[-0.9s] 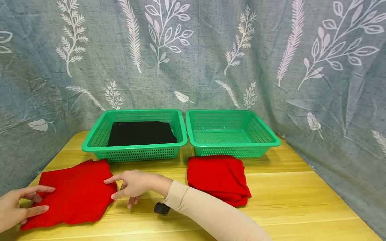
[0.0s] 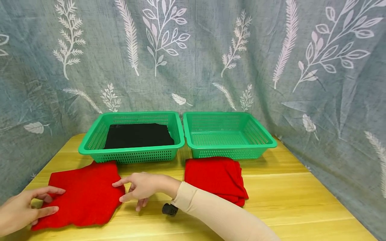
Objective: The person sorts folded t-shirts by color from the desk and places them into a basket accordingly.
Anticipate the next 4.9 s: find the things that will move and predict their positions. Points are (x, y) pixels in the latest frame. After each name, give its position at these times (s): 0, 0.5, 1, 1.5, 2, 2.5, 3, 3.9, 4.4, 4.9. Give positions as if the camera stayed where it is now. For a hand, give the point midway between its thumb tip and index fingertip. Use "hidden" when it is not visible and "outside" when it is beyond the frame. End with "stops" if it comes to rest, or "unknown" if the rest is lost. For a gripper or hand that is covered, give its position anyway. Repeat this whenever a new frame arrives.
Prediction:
thin folded red t-shirt: (84, 195) (91, 196) (102, 197) (120, 197) (120, 197) (119, 198) (119, 200) (135, 183) (156, 162) (183, 142)
left hand: (72, 198) (81, 197) (92, 196) (107, 196) (99, 191) (109, 192) (117, 194) (123, 179) (144, 158) (170, 140)
right hand: (123, 192) (131, 194) (140, 194) (155, 193) (150, 189) (145, 191) (141, 193) (163, 175) (185, 157) (208, 139)

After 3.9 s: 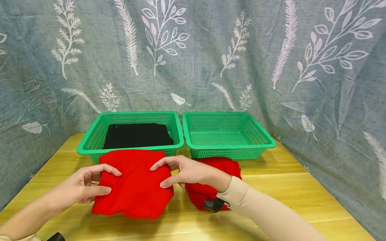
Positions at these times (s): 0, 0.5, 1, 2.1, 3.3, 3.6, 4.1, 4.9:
thin folded red t-shirt: (134, 183) (155, 162) (182, 142) (218, 125) (222, 125) (222, 125) (220, 137) (220, 137)
left hand: (122, 179) (143, 159) (170, 140) (205, 124) (213, 127) (213, 128) (208, 130) (208, 132)
right hand: (162, 175) (184, 157) (208, 140) (239, 122) (242, 122) (241, 123) (244, 125) (239, 132)

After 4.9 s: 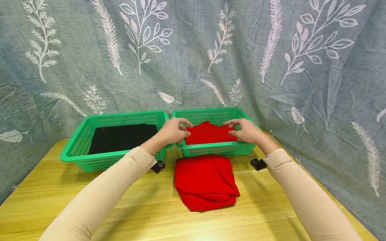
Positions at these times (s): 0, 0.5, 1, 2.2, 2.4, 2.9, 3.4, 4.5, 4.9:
thick folded red t-shirt: (206, 182) (206, 182) (206, 182) (203, 186) (201, 187) (200, 188) (196, 188) (196, 188) (194, 185)
left hand: (197, 131) (197, 141) (195, 161) (186, 180) (182, 179) (183, 180) (186, 181) (191, 182) (189, 179)
right hand: (229, 128) (230, 130) (233, 149) (224, 175) (223, 176) (221, 174) (216, 175) (210, 178) (209, 177)

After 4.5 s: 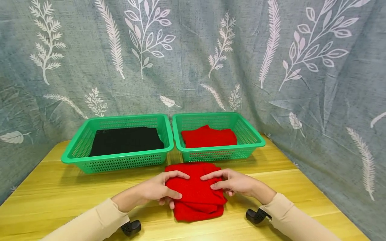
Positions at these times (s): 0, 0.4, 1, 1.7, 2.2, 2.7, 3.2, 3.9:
thick folded red t-shirt: (196, 191) (194, 188) (195, 190) (195, 185) (203, 176) (208, 153) (212, 136) hidden
left hand: (191, 185) (189, 182) (190, 185) (189, 182) (194, 171) (200, 150) (203, 132) unknown
right hand: (210, 181) (209, 179) (210, 181) (214, 178) (223, 167) (229, 148) (231, 131) unknown

